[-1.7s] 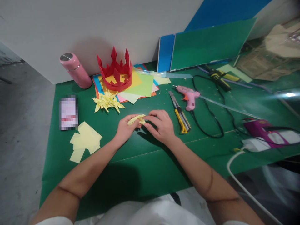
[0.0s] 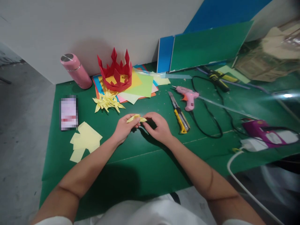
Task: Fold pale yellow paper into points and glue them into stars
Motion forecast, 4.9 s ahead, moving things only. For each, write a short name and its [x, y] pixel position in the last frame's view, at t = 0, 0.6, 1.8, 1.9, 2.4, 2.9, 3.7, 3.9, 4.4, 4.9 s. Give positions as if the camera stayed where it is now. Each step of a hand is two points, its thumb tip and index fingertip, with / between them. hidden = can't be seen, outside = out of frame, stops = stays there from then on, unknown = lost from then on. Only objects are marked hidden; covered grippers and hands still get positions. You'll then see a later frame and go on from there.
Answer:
folded pale yellow paper piece: [136, 118] [137, 121] [137, 121] [138, 121] [140, 123] [141, 123] [141, 123] [141, 123] [139, 123] [139, 120]
left hand: [141, 117]/[139, 117] [140, 122]/[141, 120] [142, 121]/[139, 118] [143, 121]/[139, 118] [144, 122]/[141, 120] [145, 123]/[143, 121] [146, 123]/[141, 121] [147, 123]/[141, 121] [144, 124]/[138, 121] [143, 122]/[132, 112]
right hand: [144, 123]/[142, 119] [142, 123]/[141, 123] [143, 123]/[140, 122] [143, 123]/[140, 122] [145, 122]/[144, 123] [145, 123]/[148, 125] [145, 121]/[147, 125] [144, 122]/[146, 126] [144, 123]/[142, 122] [147, 121]/[145, 123]

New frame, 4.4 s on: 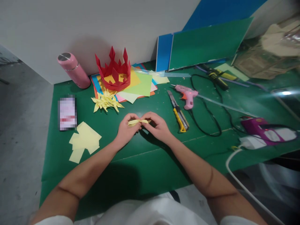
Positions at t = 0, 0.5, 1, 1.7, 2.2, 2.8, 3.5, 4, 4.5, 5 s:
left hand: [143, 123]/[137, 120] [142, 121]/[131, 112] [142, 121]/[132, 112] [143, 122]/[135, 116] [144, 121]/[135, 116] [143, 121]/[134, 114] [140, 118]/[131, 113] [142, 122]/[136, 115] [142, 121]/[139, 119] [142, 119]/[140, 122]
right hand: [143, 122]/[141, 121] [146, 121]/[144, 122] [142, 120]/[144, 120] [141, 122]/[144, 123] [142, 122]/[145, 123] [140, 124]/[143, 125] [138, 125]/[142, 129] [142, 120]/[145, 114] stops

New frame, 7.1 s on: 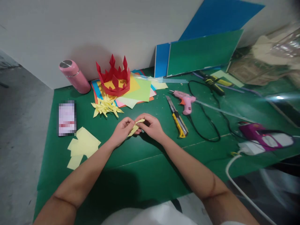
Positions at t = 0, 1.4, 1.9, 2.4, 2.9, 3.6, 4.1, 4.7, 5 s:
folded pale yellow paper piece: [136, 127] [135, 120] [134, 121] [135, 121] [134, 121] [132, 119] [130, 119] stops
left hand: [137, 120]/[133, 125] [136, 119]/[132, 122] [137, 121]/[136, 119] [138, 123]/[137, 120] [138, 123]/[136, 119] [136, 119]/[134, 117] stops

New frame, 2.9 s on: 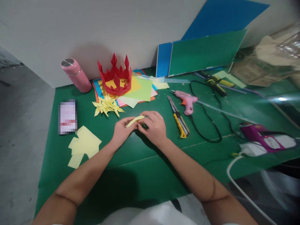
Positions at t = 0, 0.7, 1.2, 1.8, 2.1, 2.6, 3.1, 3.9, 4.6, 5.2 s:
right hand: [139, 122]/[139, 123] [140, 121]/[138, 118] [137, 125]/[135, 121] [137, 122]/[137, 120] [136, 123]/[135, 121] [139, 121]/[136, 119] [139, 123]/[137, 123] [142, 123]/[140, 124] [140, 124]/[142, 125] [142, 121]/[145, 123]

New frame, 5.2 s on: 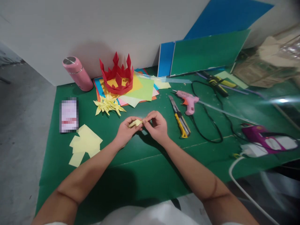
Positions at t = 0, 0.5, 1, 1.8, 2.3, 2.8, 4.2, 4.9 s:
folded pale yellow paper piece: [137, 123] [135, 122] [133, 120] [134, 120] [135, 119] [134, 118] [140, 123] [139, 125]
left hand: [144, 124]/[140, 121] [141, 123]/[135, 119] [140, 122]/[135, 118] [138, 122]/[133, 116] [138, 121]/[130, 114] [137, 121]/[134, 114] [141, 119]/[137, 121] [141, 121]/[137, 122]
right hand: [144, 121]/[147, 122] [141, 122]/[143, 119] [140, 123]/[137, 117] [139, 124]/[139, 124] [139, 120]/[141, 119] [136, 126]/[139, 116] [140, 122]/[144, 114] [142, 120]/[146, 112]

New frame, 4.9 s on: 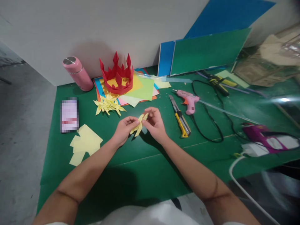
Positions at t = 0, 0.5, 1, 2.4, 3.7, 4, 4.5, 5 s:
folded pale yellow paper piece: [139, 124] [140, 125] [140, 126] [136, 119] [135, 119] [133, 118] [136, 120] [136, 121]
left hand: [141, 121]/[137, 122] [142, 122]/[139, 123] [144, 121]/[138, 123] [139, 121]/[134, 116] [139, 121]/[132, 117] [138, 121]/[131, 116] stops
right hand: [142, 120]/[146, 112] [142, 120]/[147, 114] [140, 121]/[145, 112] [139, 121]/[138, 119] [139, 124]/[138, 124] [139, 124]/[139, 125] [142, 121]/[140, 124] [139, 122]/[141, 116]

